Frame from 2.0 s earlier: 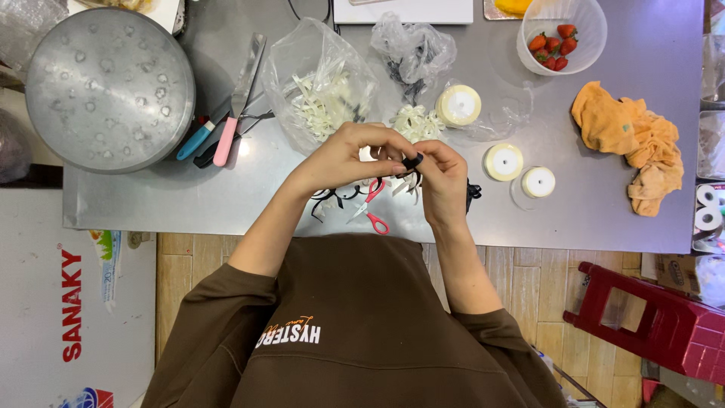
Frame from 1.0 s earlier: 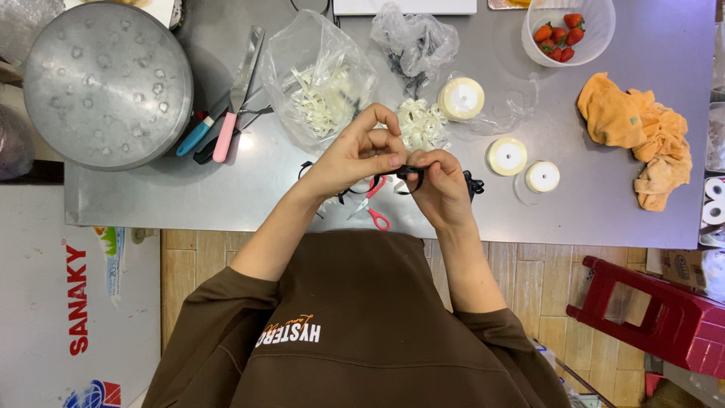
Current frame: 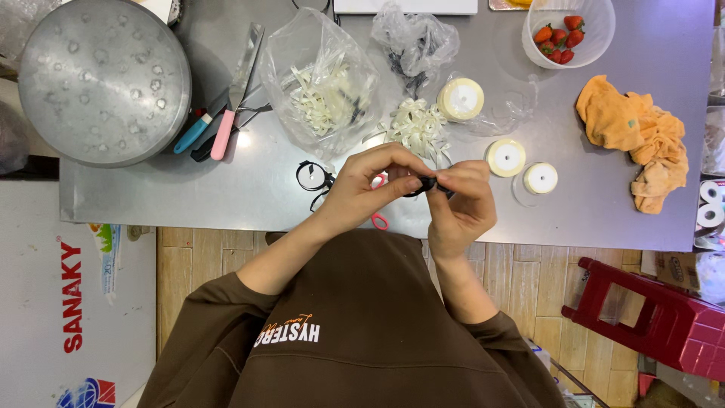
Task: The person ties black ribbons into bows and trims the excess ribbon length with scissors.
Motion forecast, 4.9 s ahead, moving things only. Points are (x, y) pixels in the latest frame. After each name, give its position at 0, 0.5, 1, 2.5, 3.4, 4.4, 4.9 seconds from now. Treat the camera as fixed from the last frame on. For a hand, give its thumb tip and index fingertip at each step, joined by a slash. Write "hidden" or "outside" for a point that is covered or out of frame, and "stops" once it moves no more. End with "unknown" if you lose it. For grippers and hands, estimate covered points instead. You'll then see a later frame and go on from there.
black ribbon bow: (428, 184) (412, 173) (407, 170) (410, 166) (413, 173) (429, 172) (413, 179)
left hand: (419, 187)/(426, 173) (396, 156)/(385, 131) (411, 184)/(397, 128) (399, 167)/(386, 124) (404, 175)/(387, 132) (396, 181)/(395, 139) (396, 171)/(404, 155)
right hand: (431, 180)/(444, 180) (437, 174)/(445, 172) (434, 174)/(444, 171) (412, 172)/(415, 167) (422, 181)/(423, 174) (434, 180)/(443, 173) (413, 184)/(424, 183)

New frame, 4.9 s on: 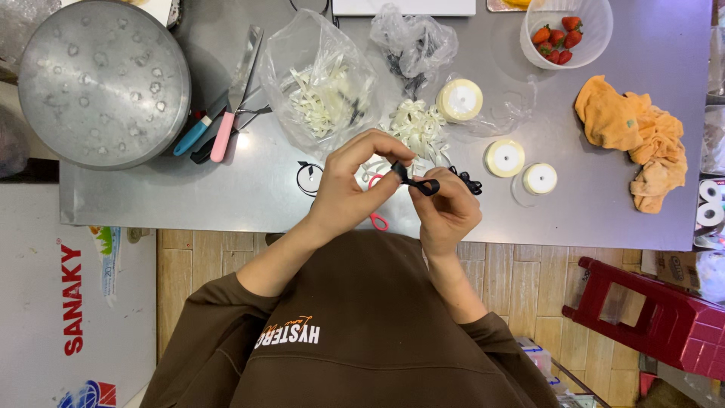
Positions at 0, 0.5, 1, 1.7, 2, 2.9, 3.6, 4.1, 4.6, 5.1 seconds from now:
black ribbon bow: (412, 181) (406, 178) (415, 182) (419, 176) (413, 171) (410, 183) (408, 178) (405, 179) (407, 175) (398, 172)
left hand: (395, 173)/(403, 157) (400, 166)/(403, 158) (398, 172)/(405, 163) (401, 185)/(396, 141) (398, 175)/(381, 135) (397, 177)/(404, 164) (387, 170)/(383, 175) (392, 170)/(399, 161) (389, 167)/(380, 170) (382, 164)/(367, 164)
right hand: (412, 186)/(423, 185) (424, 185)/(419, 175) (428, 169)/(426, 160) (438, 167)/(454, 168) (425, 166)/(423, 158) (420, 173)/(431, 173) (417, 171)/(449, 193) (423, 172)/(446, 185) (420, 169)/(446, 188) (416, 168)/(433, 193)

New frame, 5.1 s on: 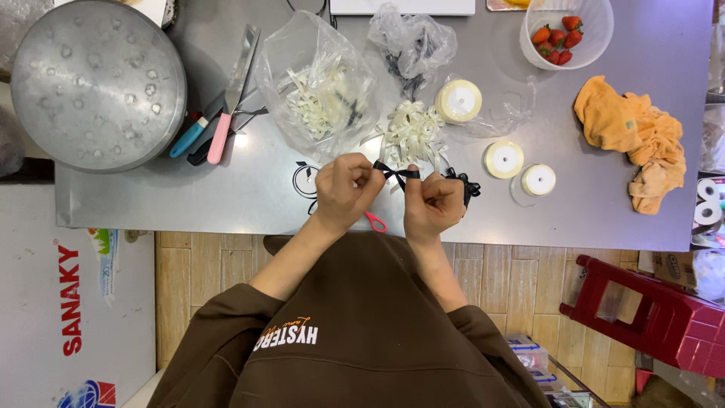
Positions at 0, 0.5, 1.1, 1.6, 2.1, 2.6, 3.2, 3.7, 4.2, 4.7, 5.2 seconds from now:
black ribbon bow: (395, 172) (395, 167) (399, 179) (409, 164) (400, 162) (377, 142) (367, 135) (384, 140) (384, 147) (368, 147) (409, 164)
red-handled scissors: (374, 219) (374, 219) (374, 219) (374, 219) (374, 219) (370, 213) (416, 208) (394, 207) (389, 206) (368, 210) (372, 207)
left hand: (380, 164)/(364, 164) (379, 166)/(374, 153) (389, 173)/(390, 151) (399, 187)/(395, 154) (382, 194)/(389, 181) (369, 178)/(373, 152) (365, 179)/(366, 142) (376, 191)/(382, 148) (372, 197)/(383, 153) (357, 165)/(363, 155) (401, 179)/(393, 164)
right hand: (413, 168)/(430, 193) (407, 166)/(429, 176) (399, 188)/(404, 182) (410, 166)/(414, 162) (417, 159)/(414, 153) (380, 215)/(369, 201) (418, 223)/(410, 198) (397, 231)/(390, 201) (390, 228)/(382, 203) (375, 222)/(374, 202) (423, 179)/(424, 160)

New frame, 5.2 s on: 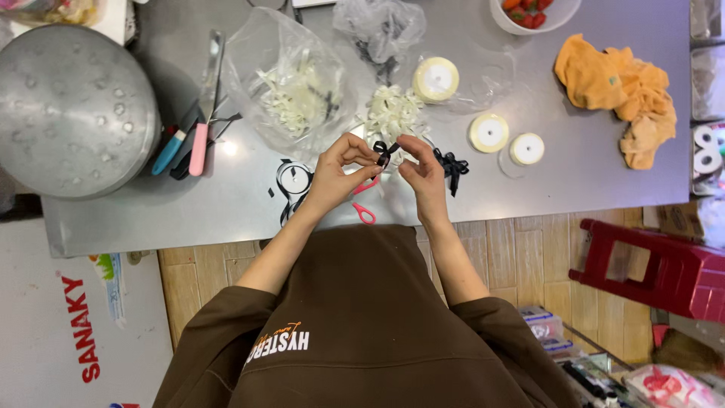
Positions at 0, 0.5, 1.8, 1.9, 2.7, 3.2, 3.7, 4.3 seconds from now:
black ribbon bow: (384, 153) (441, 181) hidden hidden hidden hidden hidden hidden
black ribbon length: (287, 209) (287, 209) (281, 194) (280, 184) (353, 155) (380, 162) (377, 161) (372, 162)
left hand: (377, 170)/(367, 155) (371, 169)/(369, 156) (291, 169)/(294, 175) (281, 156)/(286, 160) (323, 148)/(317, 165) (357, 157)/(353, 164) (363, 164)/(367, 160) (370, 155)/(376, 149)
right hand: (401, 166)/(399, 146) (449, 182)/(449, 181) (292, 199)/(291, 192) (297, 183)/(294, 188) (400, 142)/(401, 154) (424, 148)/(419, 161) (425, 151)/(414, 155) (405, 167)/(407, 159)

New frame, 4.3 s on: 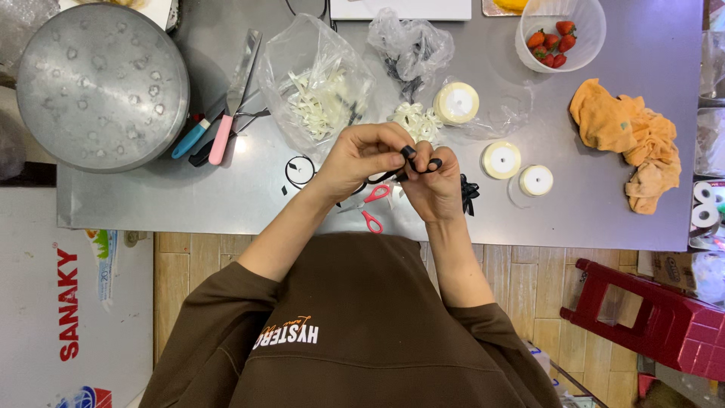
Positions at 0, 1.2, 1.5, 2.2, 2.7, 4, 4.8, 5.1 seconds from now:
black ribbon length: (412, 162) (390, 179) (409, 182) (404, 159) (407, 162) (399, 174) (397, 175) (390, 183)
left hand: (401, 159)/(407, 154) (367, 184)/(371, 176) (369, 187)/(376, 181) (390, 162)/(394, 153) (395, 169)/(405, 156) (392, 178)/(402, 169) (387, 170)/(379, 146) (388, 174)/(382, 148)
right hand: (431, 175)/(434, 168) (414, 187)/(405, 192) (452, 188)/(441, 193) (420, 173)/(421, 168) (428, 169)/(424, 165) (405, 174)/(399, 166) (418, 169)/(405, 164) (404, 192)/(404, 180)

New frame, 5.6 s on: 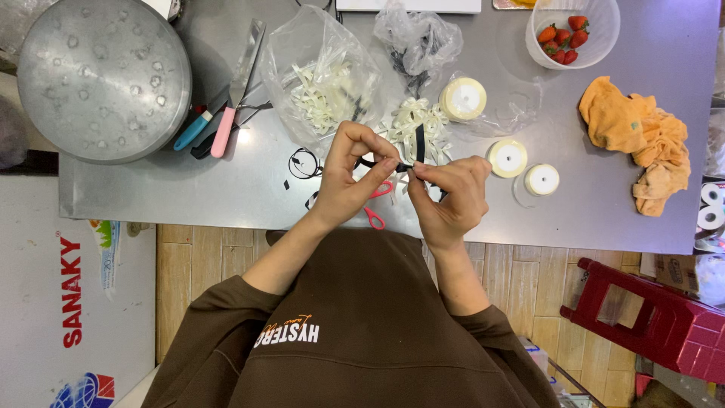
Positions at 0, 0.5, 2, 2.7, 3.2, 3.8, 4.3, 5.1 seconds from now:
left hand: (391, 163)/(374, 146) (407, 169)/(415, 151) (407, 177)/(391, 126) (403, 176)/(389, 138) (400, 175)/(393, 134) (396, 170)/(391, 140) (392, 169)/(404, 145) (398, 159)/(409, 150)
right hand: (410, 169)/(421, 172) (416, 164)/(429, 166) (425, 172)/(437, 170) (410, 172)/(412, 160) (403, 177)/(404, 166) (405, 175)/(412, 165) (415, 171)/(424, 167) (419, 169)/(413, 170)

